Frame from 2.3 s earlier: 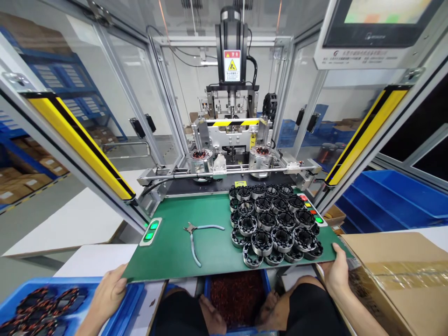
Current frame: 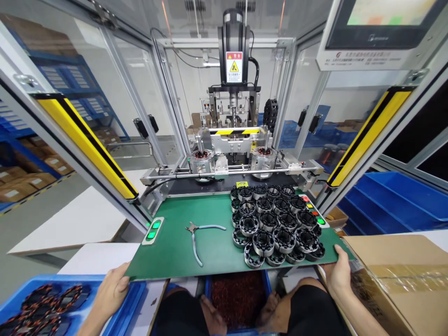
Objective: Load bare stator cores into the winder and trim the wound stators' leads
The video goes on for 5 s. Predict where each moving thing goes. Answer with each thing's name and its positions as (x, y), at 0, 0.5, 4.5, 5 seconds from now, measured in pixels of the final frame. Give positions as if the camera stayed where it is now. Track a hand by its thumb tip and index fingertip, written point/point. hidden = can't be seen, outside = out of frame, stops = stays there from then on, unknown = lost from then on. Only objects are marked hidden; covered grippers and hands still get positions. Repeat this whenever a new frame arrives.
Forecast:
left hand: (111, 271)/(119, 269) (111, 270)/(120, 269) (117, 267)/(127, 261) (117, 267)/(127, 261)

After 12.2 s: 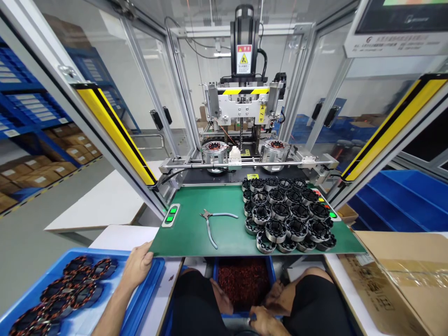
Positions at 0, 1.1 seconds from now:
left hand: (135, 247)/(142, 245) (145, 244)/(150, 240)
right hand: (235, 326)/(236, 315) (214, 282)/(211, 276)

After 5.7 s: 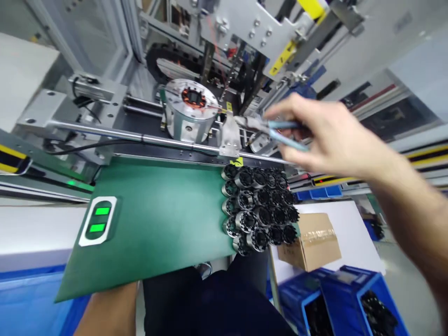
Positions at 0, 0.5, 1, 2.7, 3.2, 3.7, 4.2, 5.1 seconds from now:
blue-handled cutting pliers: (274, 129) (317, 239) (305, 240) hidden hidden hidden (320, 245) (320, 245)
copper-wound stator: (193, 96) (193, 96) (193, 96) (192, 103) (195, 107) (205, 159) (158, 222) (153, 211)
copper-wound stator: hidden (276, 135) (276, 135) hidden hidden (272, 139) (237, 170) (188, 205)
right hand: (260, 147)/(243, 126) (291, 242)/(296, 219) (287, 235)/(288, 227) unknown

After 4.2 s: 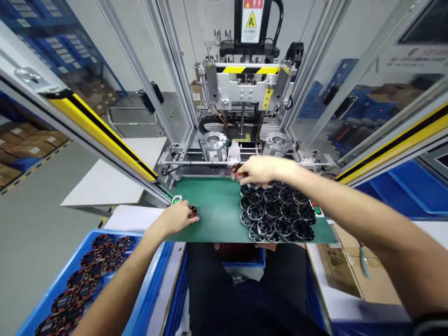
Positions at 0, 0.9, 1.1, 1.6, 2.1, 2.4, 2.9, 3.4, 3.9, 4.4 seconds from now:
copper-wound stator: (239, 172) (210, 201) stops
bare black and steel stator core: hidden (253, 219) (256, 219) (259, 263) (262, 273) (262, 267) (262, 263) (239, 244) (207, 241) (209, 245)
bare black and steel stator core: hidden (295, 232) (289, 228) (303, 259) (300, 260) (284, 257) (280, 244) (291, 135) (281, 131) (278, 133)
left hand: (182, 215)/(169, 220) (244, 233)/(245, 222) (247, 233)/(245, 227) (258, 279)/(252, 267) (262, 290)/(253, 279) (260, 281)/(247, 276) (266, 281)/(254, 273) (233, 244)/(222, 243) (200, 237)/(190, 227) (195, 236)/(198, 228)
right hand: (223, 180)/(222, 179) (265, 234)/(263, 224) (263, 231)/(263, 227) (296, 274)/(274, 222) (293, 252)/(265, 227) (281, 257)/(256, 229) (274, 244)/(250, 218) (266, 148)/(272, 126) (256, 142)/(260, 127) (249, 125)/(259, 128)

